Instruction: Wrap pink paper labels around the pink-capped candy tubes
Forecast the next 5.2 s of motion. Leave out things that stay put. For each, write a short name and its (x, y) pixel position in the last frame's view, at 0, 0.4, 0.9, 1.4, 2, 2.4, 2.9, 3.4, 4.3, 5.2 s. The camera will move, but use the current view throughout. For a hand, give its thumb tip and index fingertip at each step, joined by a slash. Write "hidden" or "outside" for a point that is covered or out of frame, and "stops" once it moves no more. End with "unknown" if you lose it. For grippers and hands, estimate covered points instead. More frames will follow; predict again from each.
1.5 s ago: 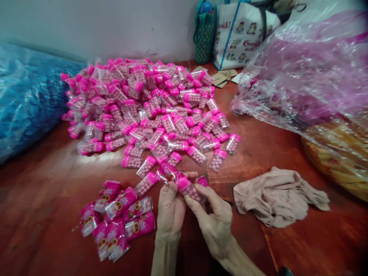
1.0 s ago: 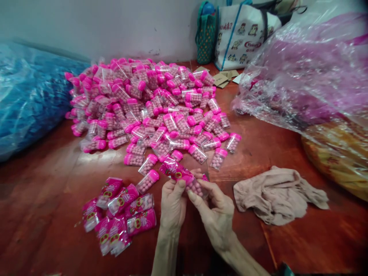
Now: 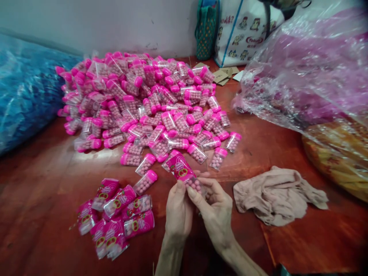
pink-capped candy tube: (187, 176) (188, 176) (194, 174) (191, 182) (186, 179) (189, 181) (189, 179) (183, 178) (83, 219) (96, 209)
pink printed label sleeve: (181, 168) (181, 168) (187, 167) (184, 175) (185, 177) (189, 180) (188, 178) (183, 177) (81, 220) (96, 207)
pink printed label sleeve: (202, 179) (202, 179) (202, 179) (202, 179) (202, 179) (202, 179) (202, 179) (202, 179) (202, 179) (203, 190)
left hand: (184, 179)/(193, 174) (185, 179)/(189, 175) (191, 180)/(195, 177) (191, 180)/(198, 179) (187, 180)/(195, 184) (190, 183)/(196, 189) (189, 181)/(197, 185) (184, 181)/(195, 181) (108, 206)/(112, 200) (195, 191)/(193, 186)
right hand: (191, 191)/(196, 184) (192, 190)/(196, 183) (196, 188)/(199, 181) (194, 195)/(196, 184) (192, 193)/(191, 177) (192, 194)/(193, 183) (189, 192)/(193, 181) (192, 189)/(191, 177) (218, 176)/(214, 169) (207, 181)/(208, 189)

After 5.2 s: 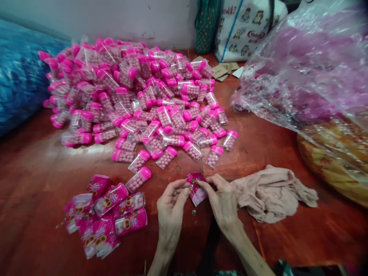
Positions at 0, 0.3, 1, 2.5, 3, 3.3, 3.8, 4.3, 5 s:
pink printed label sleeve: (197, 189) (199, 185) (199, 190) (192, 185) (189, 182) (190, 179) (177, 178) (182, 186) (196, 199)
left hand: (189, 190)/(188, 184) (193, 190)/(193, 183) (198, 184)/(200, 180) (182, 178)/(185, 179) (180, 176)/(183, 179) (181, 178)/(184, 178) (167, 175)/(167, 178) (172, 177)/(172, 175) (186, 185)/(189, 185)
right hand: (201, 179)/(202, 187) (205, 180)/(200, 182) (202, 183)/(199, 194) (197, 182)/(196, 186) (194, 184)/(195, 180) (195, 184)/(199, 193) (203, 178)/(200, 181) (208, 179)/(203, 177) (209, 178)/(203, 176)

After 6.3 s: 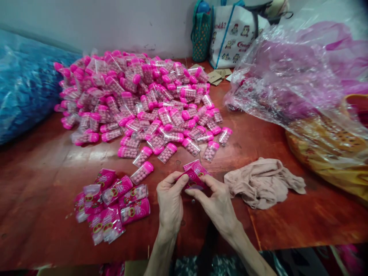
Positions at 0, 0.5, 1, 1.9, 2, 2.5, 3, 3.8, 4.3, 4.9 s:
pink printed label sleeve: (194, 179) (193, 182) (188, 182) (190, 179) (189, 180) (176, 178) (172, 178) (175, 176) (173, 167) (173, 166)
pink-capped candy tube: (210, 150) (210, 150) (210, 150) (210, 150) (210, 150) (211, 149) (223, 164) (199, 189) (194, 185) (192, 184)
left hand: (190, 176)/(186, 175) (189, 176)/(185, 180) (184, 173)/(179, 176) (185, 176)/(189, 176) (183, 177)/(188, 179) (165, 171)/(166, 171) (159, 169)/(162, 171) (169, 171)/(170, 169) (179, 170)/(178, 164) (178, 169)/(183, 165)
right hand: (191, 186)/(194, 189) (194, 185)/(198, 201) (193, 181)/(192, 193) (197, 181)/(195, 191) (196, 181)/(196, 194) (208, 153)/(210, 149) (214, 167)/(217, 155) (191, 192)/(189, 176) (190, 190)/(189, 171) (189, 186)/(186, 186)

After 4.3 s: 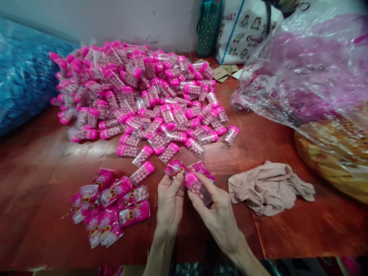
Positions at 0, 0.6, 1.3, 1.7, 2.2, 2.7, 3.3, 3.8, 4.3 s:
pink printed label sleeve: (176, 169) (176, 168) (176, 167) (178, 163) (178, 172) (181, 171) (181, 171) (186, 173) (184, 171)
pink-capped candy tube: (197, 188) (195, 186) (192, 186) (192, 184) (194, 196) (195, 193) (198, 191) (194, 194) (195, 193)
left hand: (182, 173)/(181, 166) (182, 172)/(186, 167) (186, 181)/(192, 175) (186, 177)/(192, 177) (184, 192)/(193, 188) (187, 182)/(194, 179) (193, 186)/(199, 180) (197, 190)/(200, 200) (196, 183)/(201, 192)
right hand: (194, 194)/(192, 174) (193, 191)/(189, 190) (190, 192)/(186, 191) (191, 190)/(186, 182) (191, 202)/(183, 192) (193, 199)/(187, 196) (193, 197)/(187, 192) (191, 199)/(186, 199) (191, 199)/(186, 197)

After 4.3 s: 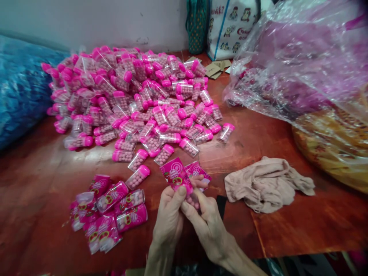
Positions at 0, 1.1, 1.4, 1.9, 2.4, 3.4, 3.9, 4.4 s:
pink printed label sleeve: (175, 174) (203, 167) (207, 171) (210, 165) (206, 164) (216, 168) (219, 168) (218, 179)
pink-capped candy tube: (189, 195) (196, 192) (196, 195) (198, 186) (198, 189) (200, 190) (201, 191) (199, 198)
left hand: (187, 186)/(193, 195) (204, 195)/(205, 201) (205, 198)/(208, 199) (202, 185)/(204, 189) (193, 182)/(195, 186) (201, 186)/(197, 191) (204, 187)/(202, 190) (206, 196)/(204, 199)
right hand: (184, 202)/(180, 200) (206, 181)/(196, 182) (200, 186)/(196, 185) (203, 178)/(198, 177) (199, 184)/(193, 190) (209, 179)/(202, 177) (209, 177)/(206, 184) (201, 186)/(199, 188)

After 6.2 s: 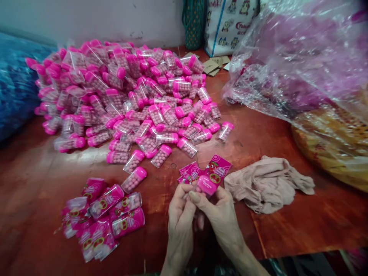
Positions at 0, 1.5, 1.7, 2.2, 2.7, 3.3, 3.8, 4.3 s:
pink printed label sleeve: (216, 170) (192, 175) (189, 176) (177, 180) (159, 190) (171, 180) (167, 182) (161, 181)
pink-capped candy tube: (202, 192) (201, 208) (197, 209) (191, 207) (183, 203) (191, 198) (187, 202) (181, 209)
left hand: (195, 194)/(196, 197) (194, 192)/(195, 196) (187, 189)/(188, 196) (182, 187)/(184, 191) (175, 180)/(180, 187) (185, 180)/(190, 184) (178, 180)/(186, 189) (166, 176)/(175, 179)
right hand: (192, 194)/(194, 195) (200, 203)/(194, 190) (197, 205)/(189, 197) (191, 214)/(188, 192) (186, 214)/(181, 206) (188, 200)/(182, 188) (184, 204)/(178, 196) (183, 217)/(181, 217)

